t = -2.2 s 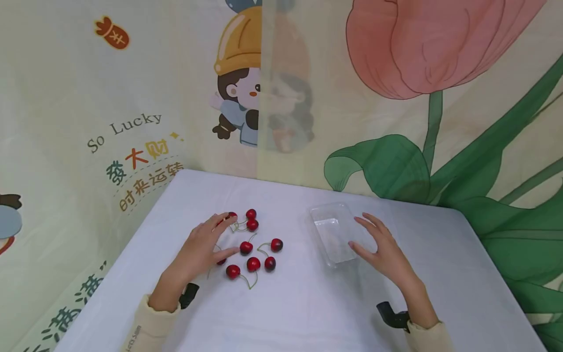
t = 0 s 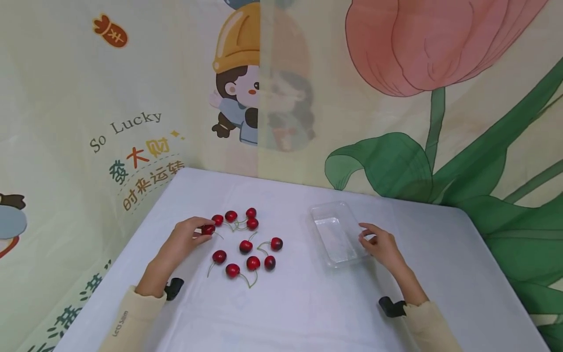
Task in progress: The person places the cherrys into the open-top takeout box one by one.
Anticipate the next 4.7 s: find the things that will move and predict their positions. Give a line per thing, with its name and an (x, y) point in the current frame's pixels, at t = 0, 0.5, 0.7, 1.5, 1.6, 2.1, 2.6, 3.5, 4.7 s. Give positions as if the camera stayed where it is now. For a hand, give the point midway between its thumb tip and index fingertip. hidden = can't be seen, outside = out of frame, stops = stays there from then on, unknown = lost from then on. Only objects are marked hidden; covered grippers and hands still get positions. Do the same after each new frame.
red cherry with stem: (208, 230) (231, 220) (240, 218) (290, 228) (296, 230) (317, 230) (336, 233) (337, 247) (336, 253)
left hand: (209, 232) (233, 224) (243, 222) (292, 233) (298, 235) (320, 234) (339, 238) (340, 253) (340, 254)

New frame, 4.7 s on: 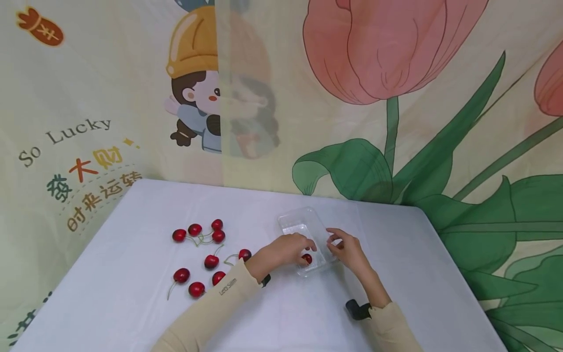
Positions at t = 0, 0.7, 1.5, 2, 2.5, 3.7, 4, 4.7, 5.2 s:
red cherry with stem: (181, 276) (181, 276) (181, 276) (181, 276) (181, 276) (186, 267) (195, 259) (227, 247) (252, 241)
left hand: (309, 260) (301, 258) (251, 255) (209, 258) (183, 273) (187, 272) (197, 264) (228, 252) (253, 247)

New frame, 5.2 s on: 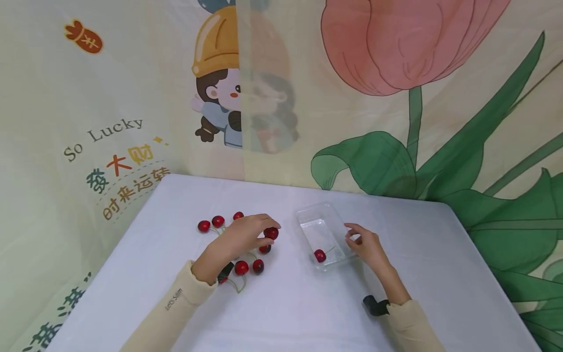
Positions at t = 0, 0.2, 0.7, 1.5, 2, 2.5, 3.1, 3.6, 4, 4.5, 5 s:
red cherry with stem: (271, 233) (281, 234) (300, 232) (321, 234) (322, 235) (318, 238) (316, 241) (314, 245) stops
left hand: (273, 238) (283, 238) (303, 237) (323, 240) (324, 241) (321, 244) (318, 246) (322, 244) (329, 227) (309, 221) (270, 218)

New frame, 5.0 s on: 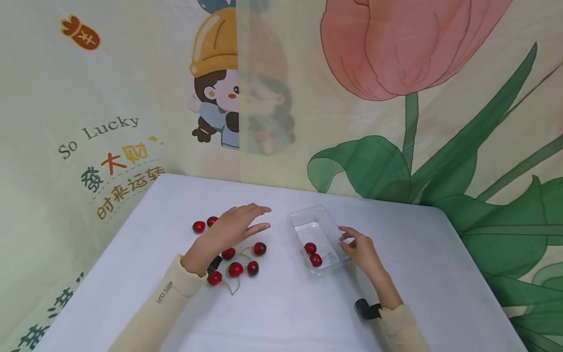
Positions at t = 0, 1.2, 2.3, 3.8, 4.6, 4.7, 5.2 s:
red cherry with stem: (229, 252) (228, 250) (244, 237) (303, 226) (306, 233) (306, 234) (306, 238)
left hand: (267, 220) (227, 255) (243, 242) (303, 230) (306, 237) stops

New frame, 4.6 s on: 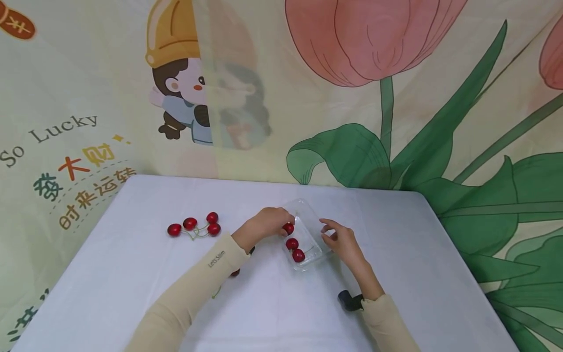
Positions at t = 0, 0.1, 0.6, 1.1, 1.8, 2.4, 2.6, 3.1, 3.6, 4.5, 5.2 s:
pair of red cherries with joined stems: (204, 280) (204, 280) (204, 280) (204, 280) (204, 280) (204, 280) (204, 280) (204, 280) (204, 280) (194, 276) (196, 267)
left hand: (287, 232) (287, 233) (287, 237) (288, 235) (272, 237) (215, 231) (202, 234) (188, 269) (195, 287) (185, 285) (187, 276)

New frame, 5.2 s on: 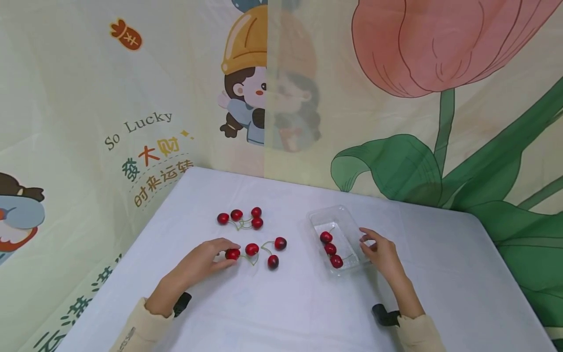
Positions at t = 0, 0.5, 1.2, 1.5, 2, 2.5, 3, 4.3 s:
pair of red cherries with joined stems: (242, 252) (263, 241) (302, 228) (313, 229) (331, 226) (334, 225) (332, 223) (330, 228)
left hand: (234, 258) (255, 245) (293, 233) (305, 232) (323, 229) (328, 228) (327, 226) (326, 234)

